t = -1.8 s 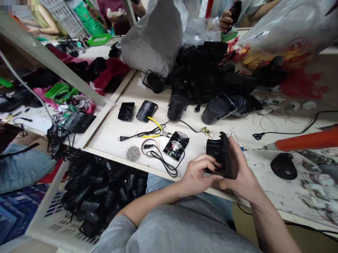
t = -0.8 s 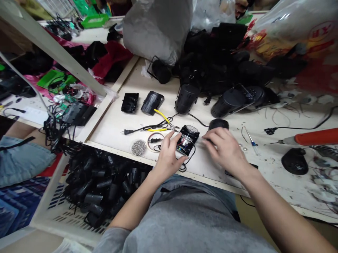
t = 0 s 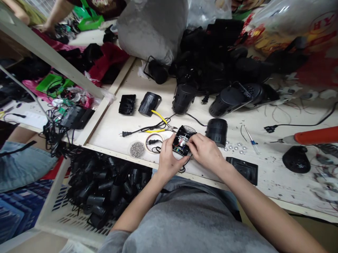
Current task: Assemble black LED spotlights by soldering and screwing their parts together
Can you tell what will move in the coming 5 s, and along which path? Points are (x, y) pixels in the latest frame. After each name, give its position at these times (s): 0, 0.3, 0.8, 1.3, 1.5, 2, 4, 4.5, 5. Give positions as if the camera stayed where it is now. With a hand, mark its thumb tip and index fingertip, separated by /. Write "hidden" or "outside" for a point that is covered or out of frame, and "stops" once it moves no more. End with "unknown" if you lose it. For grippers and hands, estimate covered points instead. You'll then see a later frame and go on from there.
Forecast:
open black spotlight casing: (183, 140) (184, 140) (184, 141) (185, 141) (186, 141) (186, 133) stops
LED plate and motor module: (183, 141) (183, 141) (183, 142) (185, 142) (186, 141) (231, 159) (252, 175) stops
soldering iron: (329, 149) (329, 149) (329, 149) (329, 149) (329, 149) (329, 149) hidden outside outside
small green circuit board: hidden hidden hidden hidden hidden (204, 155) (217, 163) stops
left hand: (187, 153)/(175, 134) (186, 154)/(175, 134) (189, 154)/(176, 135) (190, 155)/(178, 136) (190, 155)/(177, 136) (192, 149)/(187, 135) (261, 184)/(240, 175) (252, 184)/(241, 180) (250, 187)/(241, 181)
right hand: (189, 142)/(189, 146) (189, 142)/(189, 146) (192, 144)/(190, 145) (192, 143)/(192, 147) (194, 142)/(194, 147) (238, 166)/(238, 169) unknown

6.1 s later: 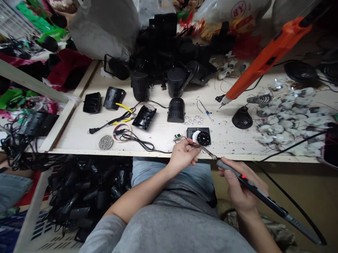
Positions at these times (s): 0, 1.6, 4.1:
left hand: (201, 149)/(197, 146) (180, 125)/(180, 126) (168, 131)/(167, 129)

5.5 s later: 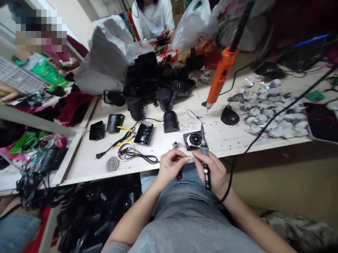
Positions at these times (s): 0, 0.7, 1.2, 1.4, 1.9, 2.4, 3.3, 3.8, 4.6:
soldering iron: (206, 165) (213, 165) (265, 171) (258, 152) (253, 145) (262, 154) (245, 182) (239, 178) (240, 180)
left hand: (191, 157)/(186, 158) (189, 154)/(189, 156) (190, 148)/(191, 149) (190, 147)/(191, 149) (191, 146)/(192, 149) (191, 147)/(192, 149) stops
right hand: (197, 159)/(194, 154) (203, 160)/(199, 153) (249, 156)/(243, 145) (244, 139)/(240, 131) (239, 131)/(234, 126) (244, 141)/(239, 132) (224, 168)/(216, 161) (219, 164)/(210, 159) (219, 166)/(211, 159)

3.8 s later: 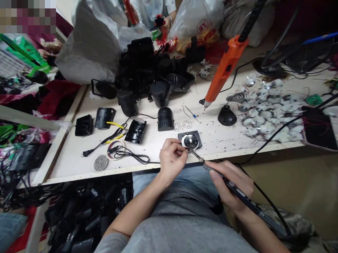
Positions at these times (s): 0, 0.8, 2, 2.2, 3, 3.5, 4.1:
soldering iron: (232, 187) (234, 189) (237, 191) (237, 189) (234, 187) (241, 191) (274, 184)
right hand: (212, 170)/(204, 164) (212, 171)/(205, 164) (217, 173)/(209, 167) (215, 171)/(208, 164) (213, 169)/(206, 163) (218, 173)/(211, 166) (247, 162)/(244, 155)

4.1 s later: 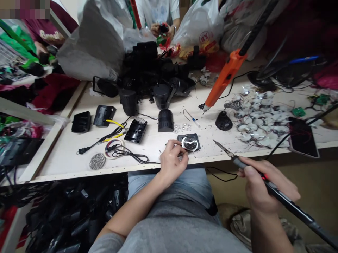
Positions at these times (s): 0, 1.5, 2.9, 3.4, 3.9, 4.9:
soldering iron: (267, 184) (240, 110) stops
orange electric screwdriver: (224, 79) (225, 74) (224, 112) (221, 112) (218, 111) hidden
left hand: (184, 152)/(186, 153) (163, 141)/(162, 138) (197, 152)/(194, 137) (198, 153)/(191, 139) (197, 153)/(192, 140) (200, 153)/(194, 138)
right hand: (243, 163)/(241, 156) (205, 87)/(228, 68) (293, 129)/(210, 105) unknown

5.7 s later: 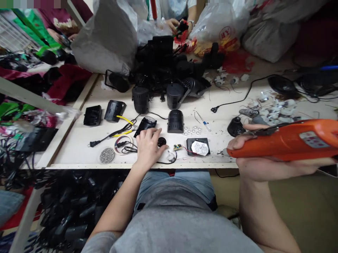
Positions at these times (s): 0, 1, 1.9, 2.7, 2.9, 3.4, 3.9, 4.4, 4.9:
orange electric screwdriver: (285, 143) (293, 150) (271, 145) (274, 145) (275, 145) (292, 148) (277, 137) (253, 129) (273, 128)
left hand: (167, 144)/(164, 129) (197, 139)/(196, 133) (205, 149)/(200, 140) (199, 151)/(206, 140) (201, 148)/(204, 142) (201, 146)/(201, 140) (198, 146)/(200, 139) (198, 146)/(200, 139) (198, 147)/(199, 135)
right hand: outside/(248, 133) outside/(265, 133) (322, 173)/(241, 132) unknown

